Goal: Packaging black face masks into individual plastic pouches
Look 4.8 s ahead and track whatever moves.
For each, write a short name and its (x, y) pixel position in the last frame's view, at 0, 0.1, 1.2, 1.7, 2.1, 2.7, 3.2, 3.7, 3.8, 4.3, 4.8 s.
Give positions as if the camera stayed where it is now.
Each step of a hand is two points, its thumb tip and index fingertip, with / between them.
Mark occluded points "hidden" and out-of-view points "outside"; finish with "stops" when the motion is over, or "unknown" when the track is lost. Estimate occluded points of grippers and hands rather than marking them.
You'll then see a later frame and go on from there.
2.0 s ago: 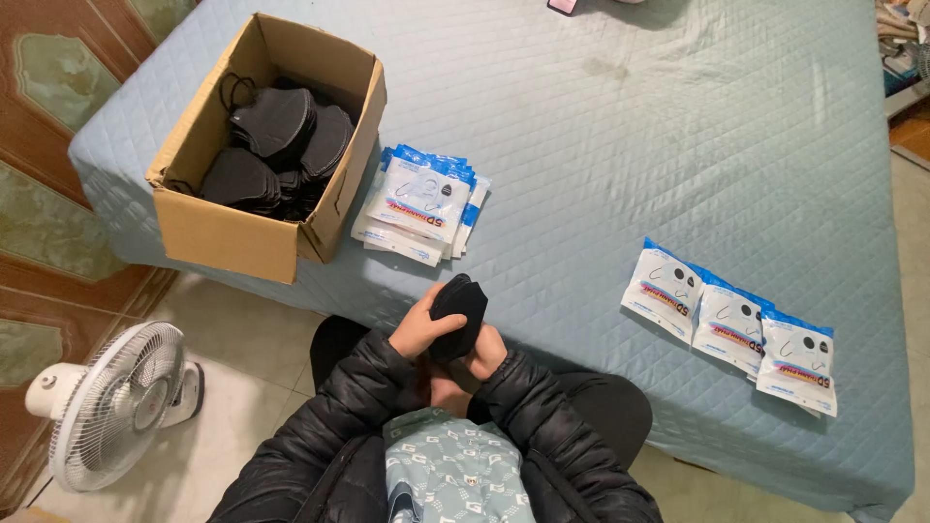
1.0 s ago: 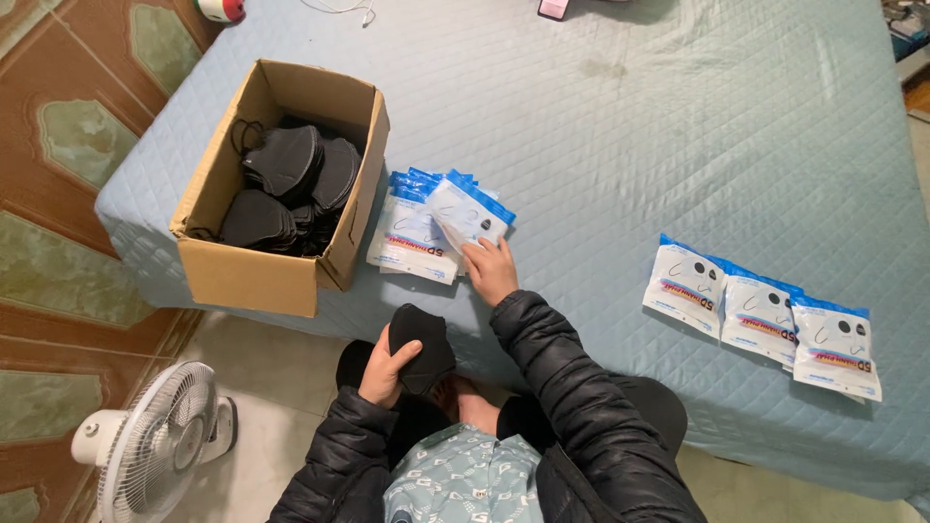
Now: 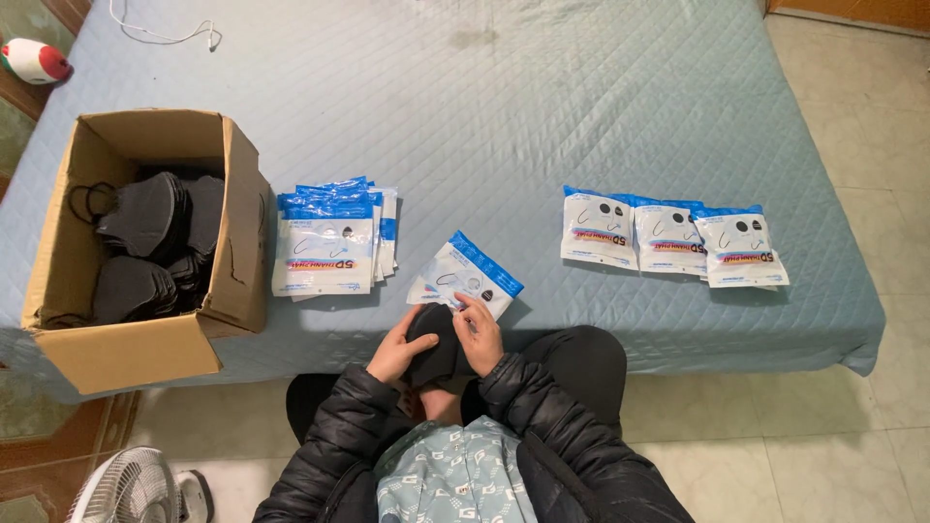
white and blue plastic pouch: (466, 280) (468, 280) (460, 300) (452, 296) (451, 294) (453, 287) (455, 291) (464, 284) (465, 283) (469, 285) (474, 302)
left hand: (444, 336)/(426, 303) (446, 336)/(428, 303) (429, 334)/(422, 323) (430, 321)/(418, 321) (423, 322)/(425, 315) (436, 313)/(424, 299) (443, 325)/(438, 317) (451, 316)/(446, 300) (437, 324)/(431, 307) (440, 295)/(434, 295) (435, 312)/(414, 308)
right hand: (455, 314)/(459, 322) (454, 315)/(456, 322) (446, 335)/(449, 338) (450, 327)/(451, 325) (448, 331)/(450, 331) (445, 331)/(446, 329) (445, 331)/(448, 329) (461, 323)/(465, 319) (462, 323)/(465, 319) (494, 304)/(494, 298) (496, 309)/(505, 334)

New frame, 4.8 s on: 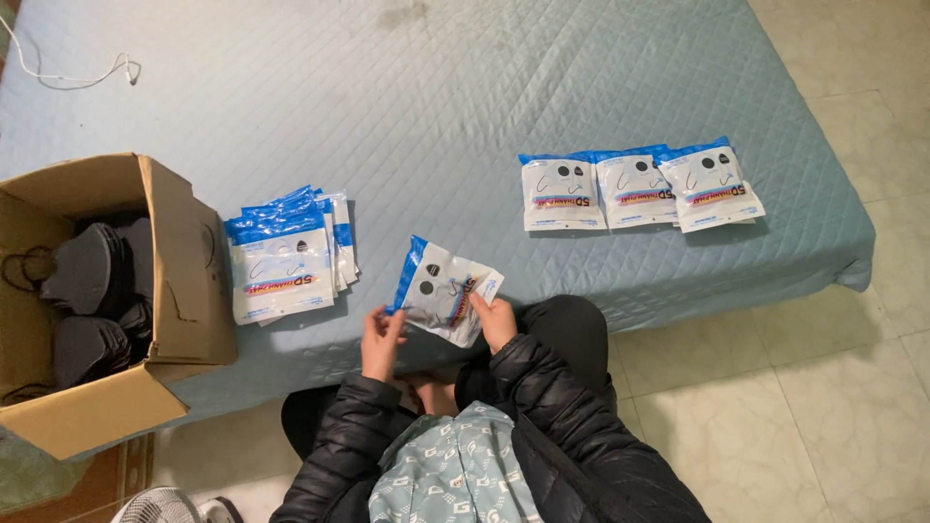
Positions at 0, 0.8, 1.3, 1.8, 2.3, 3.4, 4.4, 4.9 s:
white and blue plastic pouch: (445, 292) (458, 296) (622, 198) (638, 187) (630, 188) (620, 189) (600, 201) (600, 201)
left hand: (402, 310)/(384, 309) (374, 299)/(390, 304) (425, 317)/(421, 303) (426, 317)/(424, 302) (427, 316)/(423, 298) (428, 317)/(425, 298) (424, 334)/(418, 313) (194, 286)/(189, 264)
right hand: (471, 294)/(484, 317) (490, 285)/(489, 303) (637, 222)/(642, 222) (659, 204)/(658, 210) (705, 227)/(728, 238) (638, 202)/(641, 215) (492, 227)/(491, 217) (406, 292)/(408, 263)

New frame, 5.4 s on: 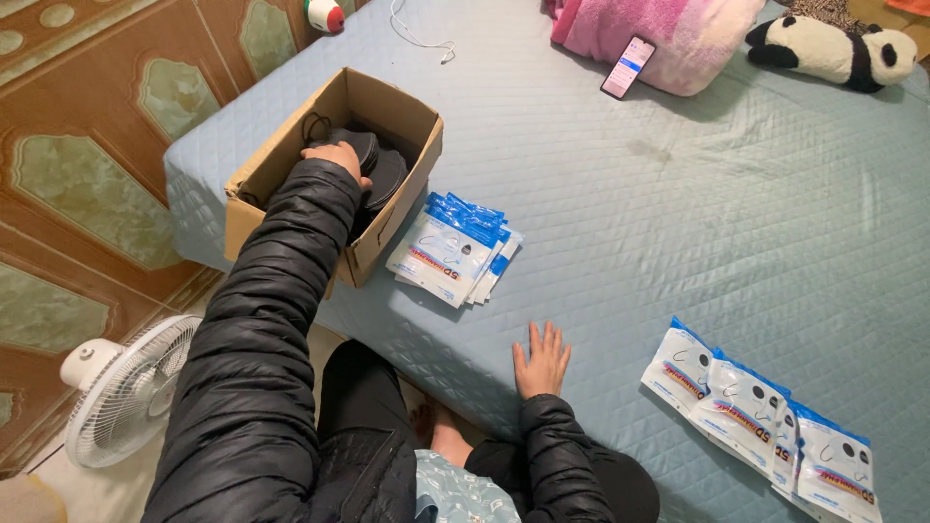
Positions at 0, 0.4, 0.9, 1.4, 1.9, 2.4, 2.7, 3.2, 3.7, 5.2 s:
stack of black face masks: hidden hidden hidden hidden (352, 149) (547, 326) (583, 391) (575, 389) (580, 364) (594, 359)
left hand: (368, 181)/(338, 146) (335, 169)/(306, 171) (337, 199)/(303, 193) (298, 181)/(284, 189) (334, 171)/(332, 110) (510, 332)/(551, 308) (568, 413)/(592, 417) (564, 406)/(579, 407) (545, 367)/(563, 348) (500, 329)/(507, 311)
right hand: (513, 344)/(531, 323) (513, 343)/(530, 322) (512, 343)/(529, 321) (510, 342)/(527, 320) (513, 342)/(528, 319) (587, 369)/(536, 390) (618, 387)/(568, 370) (592, 390)/(566, 371) (601, 366)/(571, 356) (611, 369)/(598, 359)

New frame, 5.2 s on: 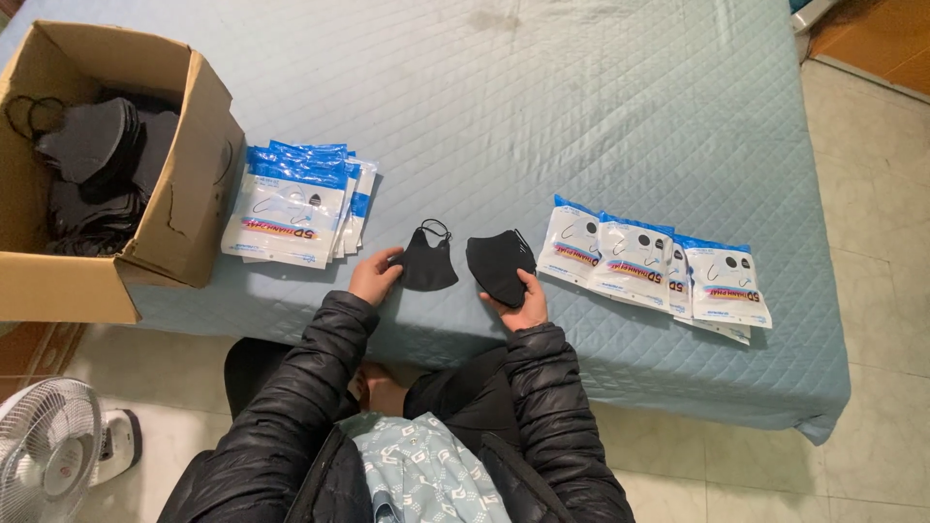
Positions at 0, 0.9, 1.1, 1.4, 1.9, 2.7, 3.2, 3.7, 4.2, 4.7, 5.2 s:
stack of black face masks: (500, 264) (476, 277) (473, 279) (472, 278) (487, 277) (500, 264) (488, 268) (469, 280) (485, 278) (502, 267) (489, 271)
black face mask: hidden hidden hidden hidden (449, 272) (427, 267) (418, 262) (418, 262) (418, 262) hidden hidden
black face mask: hidden hidden hidden hidden hidden hidden hidden hidden (449, 287) (423, 270) (418, 265)
left hand: (401, 268)/(402, 248) (419, 265)/(419, 250) (438, 275)/(434, 254) (438, 279)/(433, 261) (420, 272)/(422, 262) (397, 272)/(401, 257) (396, 274)/(401, 258) (420, 271)/(423, 266) (419, 281)/(423, 274) (398, 270)/(400, 255) (398, 273)/(401, 257)
right hand: (517, 268)/(505, 263) (483, 278)/(476, 267) (483, 281)/(476, 269) (478, 281)/(473, 267) (485, 281)/(482, 269) (510, 272)/(509, 264) (498, 277)/(497, 264) (480, 288)/(480, 269) (483, 283)/(482, 268) (505, 273)/(507, 264) (501, 274)/(492, 266)

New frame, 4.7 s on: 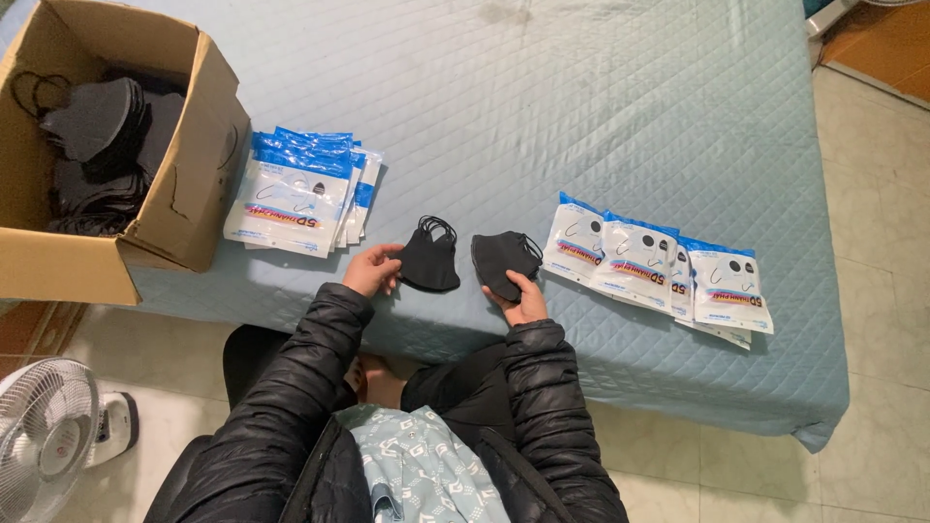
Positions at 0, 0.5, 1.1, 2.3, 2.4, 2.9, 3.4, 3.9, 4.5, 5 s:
stack of black face masks: (504, 263) (491, 266) (479, 270) (472, 274) (472, 272) (502, 260) (500, 259) (493, 262) (475, 269) (472, 270)
black face mask: hidden hidden hidden hidden hidden (441, 239) (428, 260) (422, 251) stops
left hand: (400, 263)/(402, 248) (400, 265)/(403, 250) (397, 262)/(397, 244) (436, 276)/(435, 270) (432, 273)/(433, 266) (413, 247)/(411, 233) (402, 265)/(404, 251) (401, 266)/(403, 250) (427, 267)/(421, 238) (440, 273)/(434, 243)
right hand: (507, 270)/(509, 260) (503, 270)/(494, 262) (489, 276)/(485, 262) (478, 276)/(478, 261) (484, 275)/(482, 263) (503, 265)/(505, 256) (508, 267)/(506, 260) (501, 268)/(496, 262) (482, 277)/(479, 260) (478, 278)/(477, 261)

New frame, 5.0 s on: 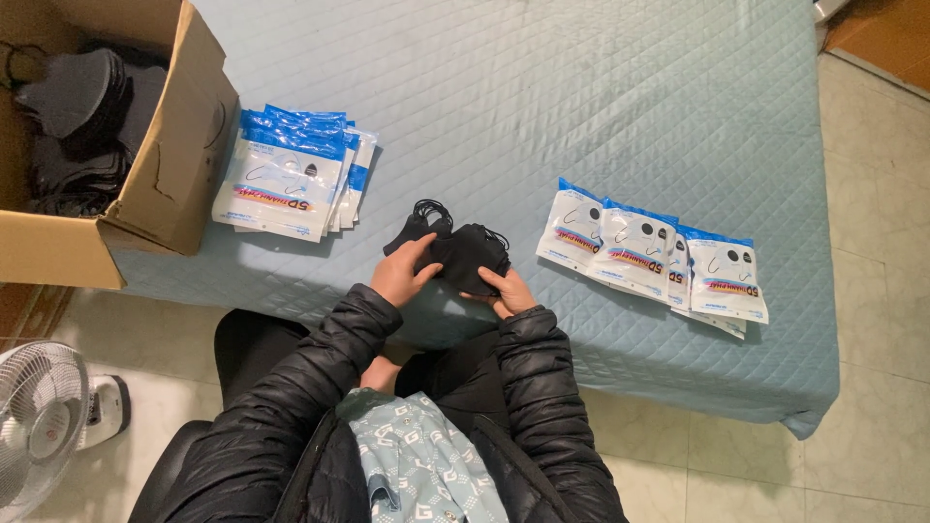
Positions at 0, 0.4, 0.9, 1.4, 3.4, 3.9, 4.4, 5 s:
stack of black face masks: (471, 260) (468, 263) (469, 260) (468, 267) (494, 271) (489, 271) (489, 256) (483, 259)
left hand: (439, 262)/(432, 232) (440, 266)/(435, 237) (439, 270)/(433, 239) (435, 279)/(429, 252) unknown
right hand: (476, 268)/(476, 251) (474, 270)/(471, 252) (475, 268)/(471, 251) (472, 273)/(469, 256) (501, 279)/(501, 265) (496, 280)/(497, 266) (511, 262)/(500, 254) (495, 263)/(490, 251)

